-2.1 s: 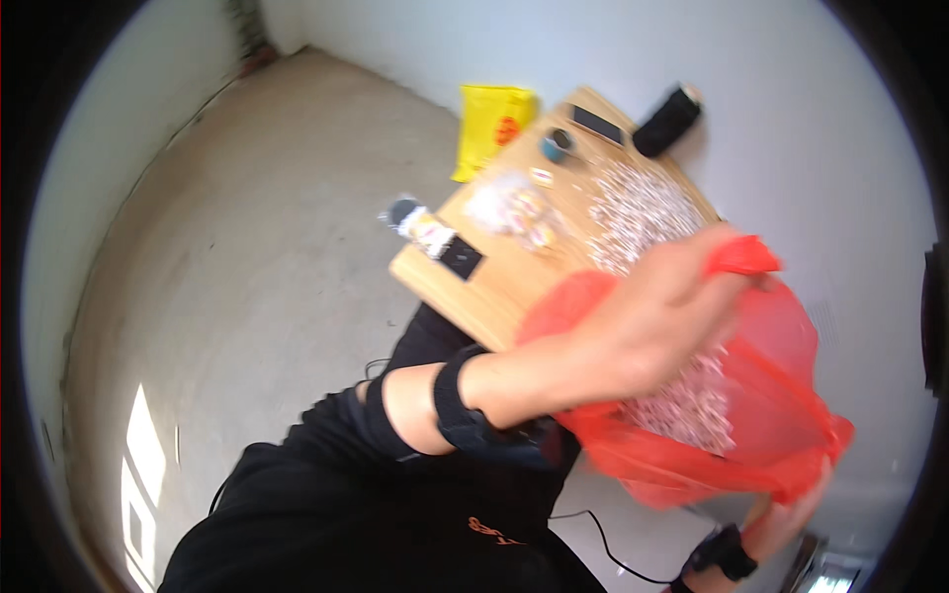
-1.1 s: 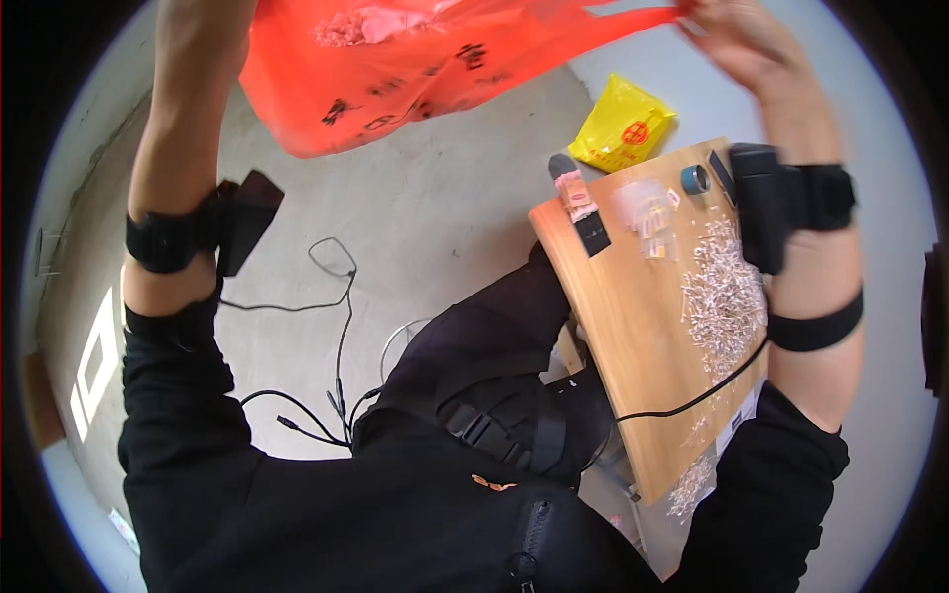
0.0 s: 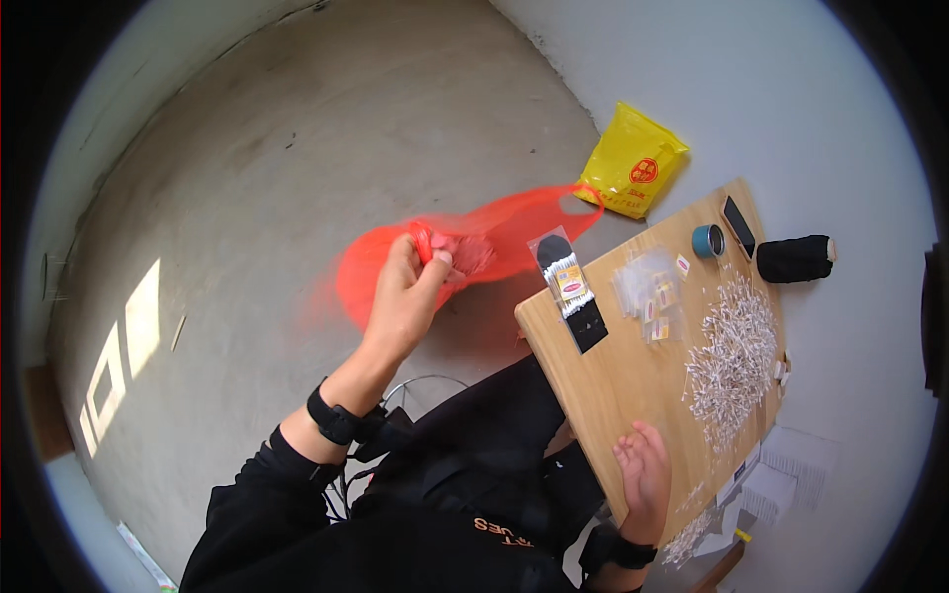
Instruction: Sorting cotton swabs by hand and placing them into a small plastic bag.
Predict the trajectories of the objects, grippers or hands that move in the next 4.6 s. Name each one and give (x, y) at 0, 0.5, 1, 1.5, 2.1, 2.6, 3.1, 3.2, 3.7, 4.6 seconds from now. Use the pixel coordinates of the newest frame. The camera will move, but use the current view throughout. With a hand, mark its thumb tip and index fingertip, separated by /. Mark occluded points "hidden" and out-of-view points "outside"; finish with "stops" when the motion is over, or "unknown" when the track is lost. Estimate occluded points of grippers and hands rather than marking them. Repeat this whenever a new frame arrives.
red plastic bag: (430, 267) (559, 184) stops
left hand: (443, 252)/(437, 242) (463, 233)/(478, 213) outside outside outside outside outside outside outside outside
right hand: (639, 437)/(636, 423) (653, 451)/(646, 440) (669, 504)/(663, 497) (564, 484)/(576, 477) (586, 491)/(576, 487) (462, 552)/(460, 551) (483, 527)/(478, 523) (475, 514)/(471, 511) (457, 529)/(458, 529) (494, 531)/(493, 530)

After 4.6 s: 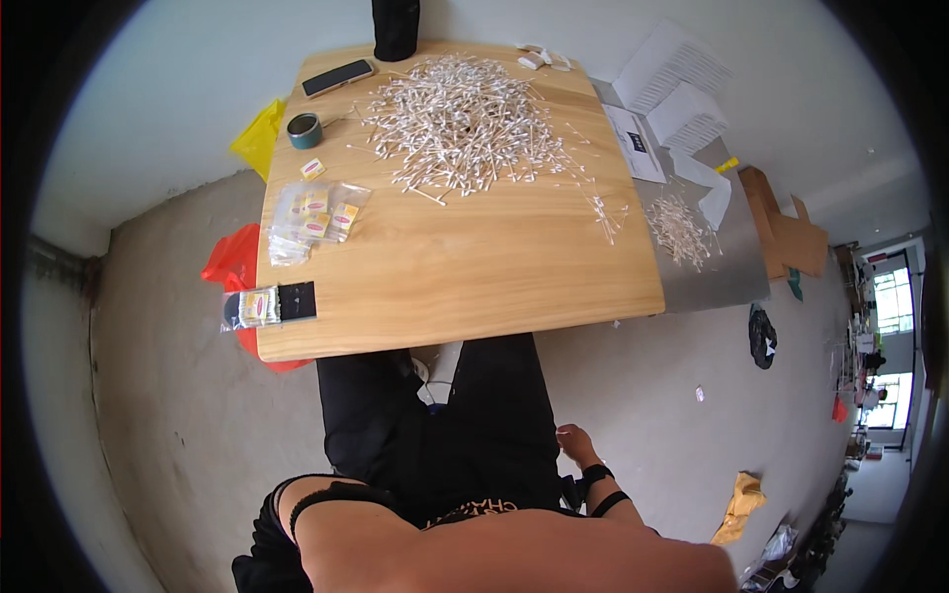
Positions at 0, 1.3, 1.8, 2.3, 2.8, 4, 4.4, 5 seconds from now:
small bunch of cotton swabs: hidden hidden (443, 240) (438, 240) (444, 242) (446, 267) stops
left hand: outside (440, 241)/(425, 198) (455, 278)/(450, 242) (425, 267)/(419, 227) (460, 259)/(442, 213) (463, 298)/(444, 252) stops
right hand: (556, 433)/(557, 432) (483, 265)/(487, 248) (462, 221)/(464, 213) (433, 246)/(443, 230) (536, 229)/(541, 223) (530, 209)/(540, 188) (470, 226)/(471, 215) (512, 224)/(529, 217)

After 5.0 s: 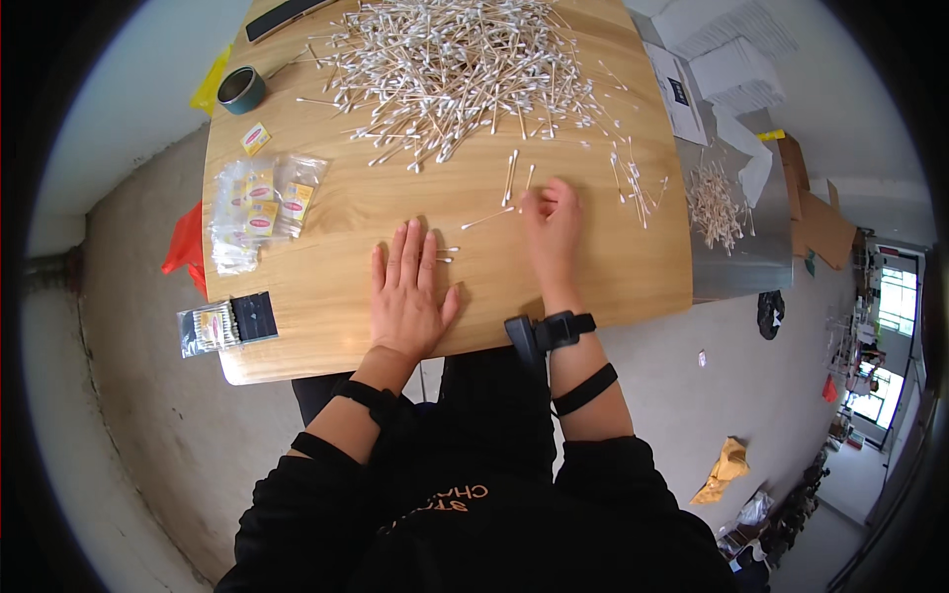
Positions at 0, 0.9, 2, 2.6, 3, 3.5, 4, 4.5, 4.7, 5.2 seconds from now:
small bunch of cotton swabs: (432, 254) (433, 254) (439, 276) (434, 289) (422, 268) (426, 273) (430, 273) (429, 273) hidden hidden
left hand: (453, 288)/(429, 232) (455, 289)/(428, 229) (455, 322)/(438, 264) (458, 333)/(431, 262) (434, 296)/(423, 240) (438, 302)/(427, 244) (447, 302)/(424, 241) (449, 304)/(427, 242) unknown
right hand: (520, 196)/(542, 185) (455, 250)/(451, 226) (459, 252)/(464, 241) (508, 236)/(503, 229) (502, 148)/(528, 126) (556, 184)/(558, 179) (482, 230)/(496, 215) (606, 202)/(604, 184) (528, 140)/(540, 122) (499, 209)/(500, 202)

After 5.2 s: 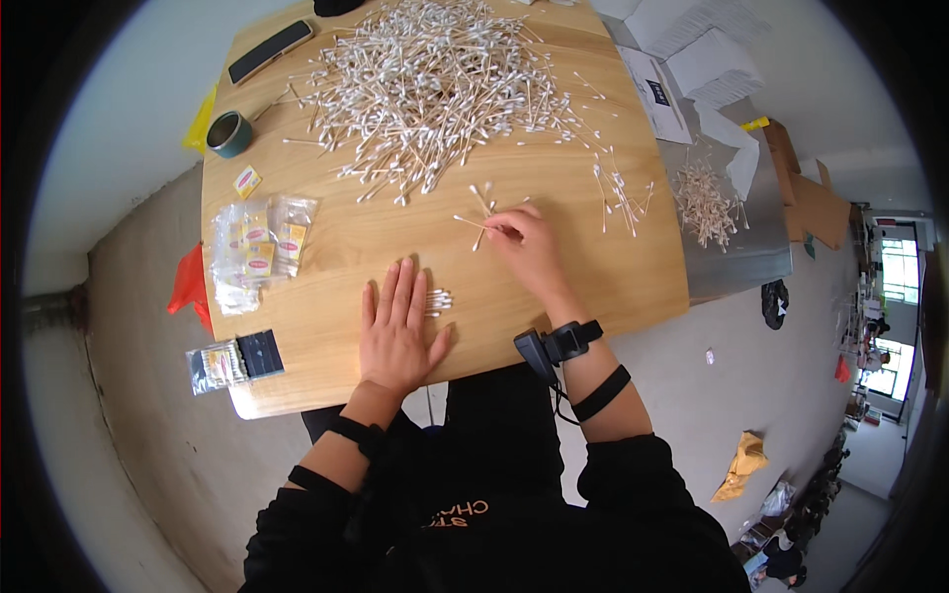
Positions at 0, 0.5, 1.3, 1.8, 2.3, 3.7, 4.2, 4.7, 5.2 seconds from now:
right hand: (487, 233)/(487, 226) (547, 233)/(547, 222) (501, 252)/(505, 243) (483, 244)/(489, 238) (471, 223)/(474, 212) (507, 194)/(515, 174) (455, 249)/(457, 250) (398, 220)/(401, 191) (478, 257)/(470, 251)

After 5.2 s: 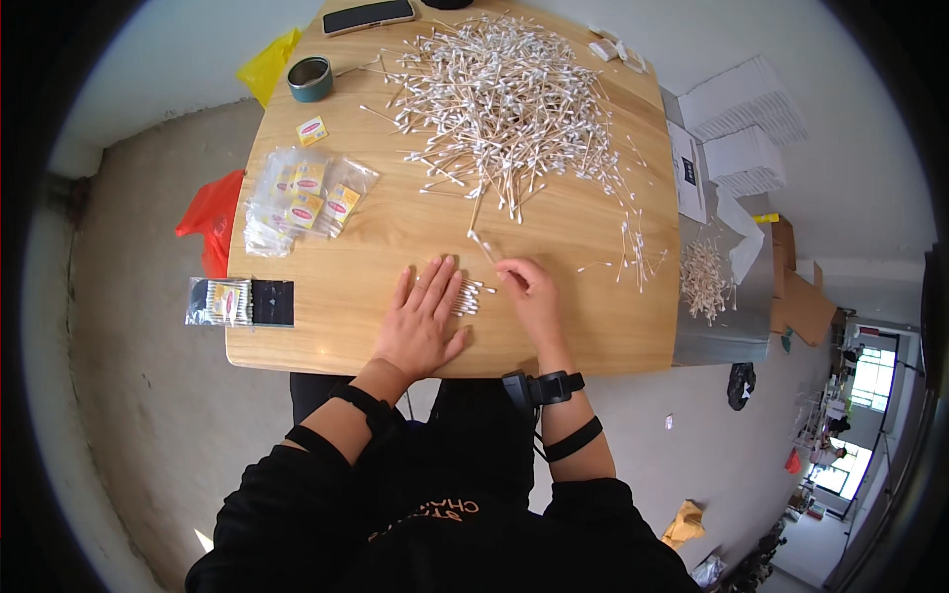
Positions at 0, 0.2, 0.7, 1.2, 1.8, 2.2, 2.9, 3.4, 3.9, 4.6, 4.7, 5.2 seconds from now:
small bunch of cotton swabs: (457, 295) (458, 297) (457, 298) (453, 307) (446, 312) (442, 316) (442, 316) (440, 293) (429, 296) stops
right hand: (506, 274)/(501, 267) (512, 257)/(507, 252) (507, 251)/(515, 242) (478, 267)/(474, 252) (516, 288)/(511, 281) (520, 293)/(511, 284) (519, 294)/(505, 289) (488, 285)/(495, 259) (509, 279)/(494, 254) (471, 286)/(461, 259) (470, 288)/(469, 265) (451, 301)/(463, 274)

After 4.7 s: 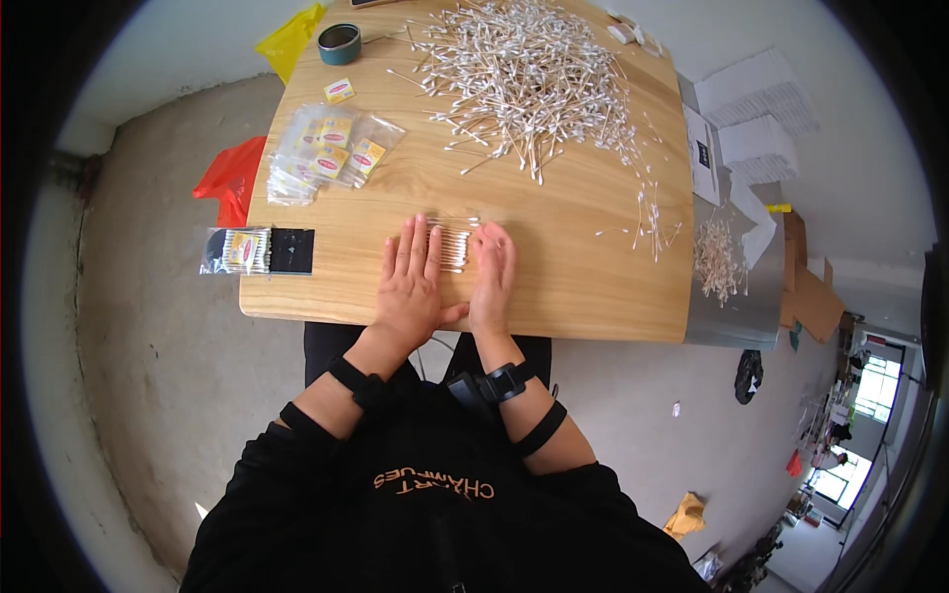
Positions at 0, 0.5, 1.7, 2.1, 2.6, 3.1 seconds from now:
pair of cotton swabs: (454, 221) (454, 221) (454, 221) (457, 215) (479, 184) (479, 184)
left hand: (465, 305)/(433, 228) (452, 337)/(440, 248) (469, 327)/(438, 231) (466, 323)/(451, 224) (453, 333)/(442, 235) (459, 315)/(434, 235)
right hand: (489, 242)/(487, 222) (469, 257)/(481, 232) (483, 217)/(489, 204) (471, 215)/(475, 197) (502, 233)/(483, 210) (466, 239)/(465, 210)

